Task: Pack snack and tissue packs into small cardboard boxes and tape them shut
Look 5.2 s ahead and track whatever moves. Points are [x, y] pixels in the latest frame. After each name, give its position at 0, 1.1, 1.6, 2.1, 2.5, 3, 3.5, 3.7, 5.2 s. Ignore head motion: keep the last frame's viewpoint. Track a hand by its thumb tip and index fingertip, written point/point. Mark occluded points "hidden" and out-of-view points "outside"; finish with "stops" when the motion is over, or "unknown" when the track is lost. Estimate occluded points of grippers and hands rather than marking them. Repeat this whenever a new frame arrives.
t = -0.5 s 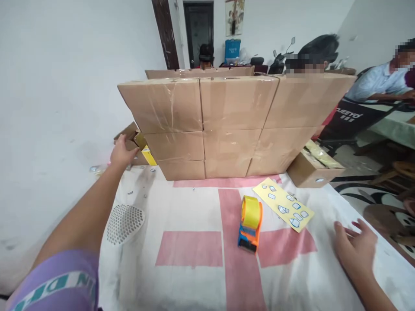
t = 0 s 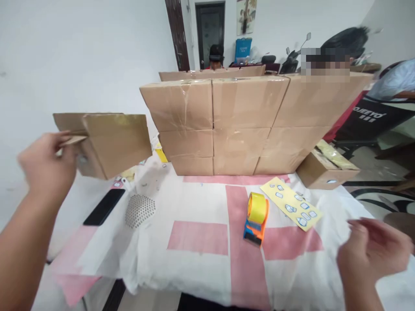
small brown cardboard box: [107, 143] hidden [181, 206] [179, 219] [183, 213] [187, 217] [186, 215] [188, 215] [182, 214]
light blue and pink tissue pack: hidden [145, 146] [118, 136] [154, 181] [185, 219] hidden hidden hidden hidden
orange and blue tape dispenser with yellow tape: [256, 218] [256, 218] [256, 218] [256, 218] [256, 218] [256, 218] [256, 220] [251, 226] [278, 278]
left hand: [76, 144]/[75, 135] [153, 147]/[139, 147] [127, 143]/[129, 142] unknown

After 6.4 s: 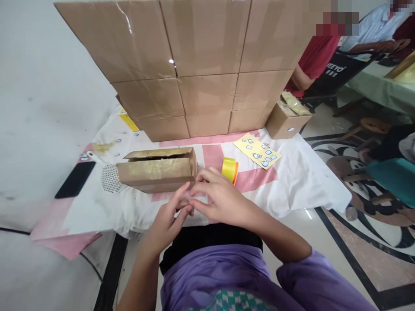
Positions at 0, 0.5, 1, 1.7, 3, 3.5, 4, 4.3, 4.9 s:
small brown cardboard box: [158, 169] [164, 170] [158, 171] [316, 118] [301, 135] stops
small brown cardboard box: hidden hidden hidden hidden hidden hidden [103, 177] [124, 177] [134, 171]
left hand: [190, 206]/[187, 182] [173, 175]/[155, 149] [169, 182]/[173, 170] [198, 174]/[197, 162] unknown
right hand: [189, 204]/[190, 202] [168, 154]/[173, 158] [188, 195]/[180, 152] [329, 159]/[400, 124] [295, 164]/[310, 160] [303, 169]/[309, 164] [156, 197]/[173, 148] [161, 186]/[183, 145] [163, 207]/[177, 160]

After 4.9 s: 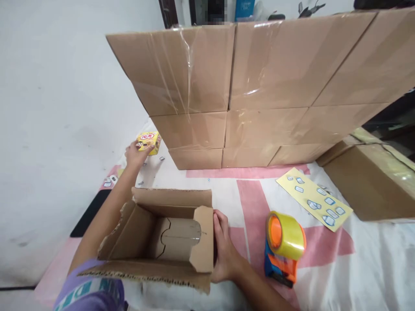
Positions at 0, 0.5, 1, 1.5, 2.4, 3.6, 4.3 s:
small brown cardboard box: [165, 238] [174, 219] [166, 230] [186, 227] [198, 240] stops
yellow snack box: [148, 142] [122, 128] [158, 237] [182, 228] hidden hidden hidden
orange and blue tape dispenser with yellow tape: [284, 248] [284, 248] [284, 248] [284, 248] [282, 248] [300, 276] [286, 241]
left hand: [156, 146]/[140, 144] [115, 136]/[117, 138] [143, 237]/[150, 207] [169, 237]/[172, 222] [201, 255]/[202, 230] outside outside/[206, 280]
right hand: [194, 283]/[215, 214] [193, 259]/[221, 208] [191, 264]/[215, 221] [198, 260]/[222, 209] [295, 254]/[296, 238] [395, 296]/[343, 282] [312, 260]/[315, 246]

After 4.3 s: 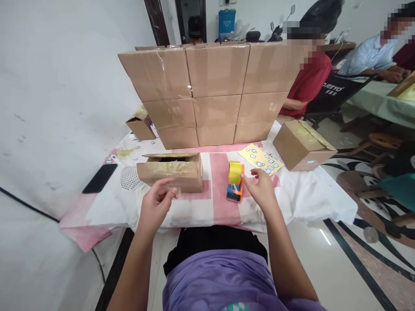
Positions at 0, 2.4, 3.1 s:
left hand: [177, 188]/[174, 181] [173, 179]/[177, 167] [172, 183]/[176, 171]
right hand: [237, 174]/[244, 173] [258, 149]/[255, 153] [201, 179]/[197, 178]

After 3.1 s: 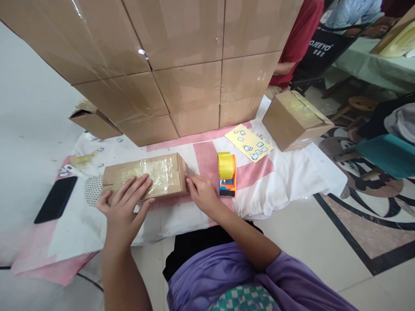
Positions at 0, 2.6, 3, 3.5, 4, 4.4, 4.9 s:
small brown cardboard box: [144, 180] [300, 126] stops
small worn cardboard box: [94, 120] [112, 205] [145, 185] [159, 185] [154, 184] [150, 182] [144, 181]
slim green and white carton: hidden [67, 123] [67, 123] [67, 123] [88, 121] [45, 127] [145, 178]
left hand: [149, 195]/[151, 179] outside/[2, 246] [102, 192]/[117, 182] [100, 187]/[107, 192] [98, 124]/[86, 122] [25, 113]/[38, 121] [134, 168]/[132, 175]
right hand: [187, 180]/[182, 179] [161, 223]/[158, 154] [181, 210]/[176, 164] [183, 205]/[188, 166] unknown

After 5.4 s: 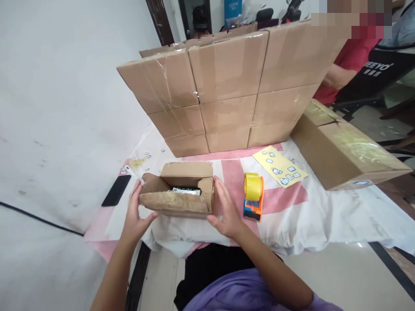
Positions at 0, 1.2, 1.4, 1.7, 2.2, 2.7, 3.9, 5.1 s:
small worn cardboard box: [178, 190] [184, 194] [183, 200] [182, 201] [182, 203] [182, 203] [182, 203] [185, 194]
orange and blue tape dispenser with yellow tape: [253, 195] [253, 195] [253, 195] [253, 194] [250, 213] [264, 217] [248, 198] [248, 198]
left hand: [155, 209]/[138, 183] [161, 196]/[139, 178] [177, 203]/[177, 188] [188, 210]/[188, 196] [240, 229]/[239, 225] [247, 261]/[248, 278] [187, 213]/[184, 193] [200, 208]/[201, 199]
right hand: [202, 215]/[210, 181] [201, 197]/[209, 168] [210, 211]/[204, 195] [249, 190]/[257, 180] [271, 222]/[252, 223] [303, 207]/[283, 209] [192, 198]/[197, 201] [280, 148]/[275, 147]

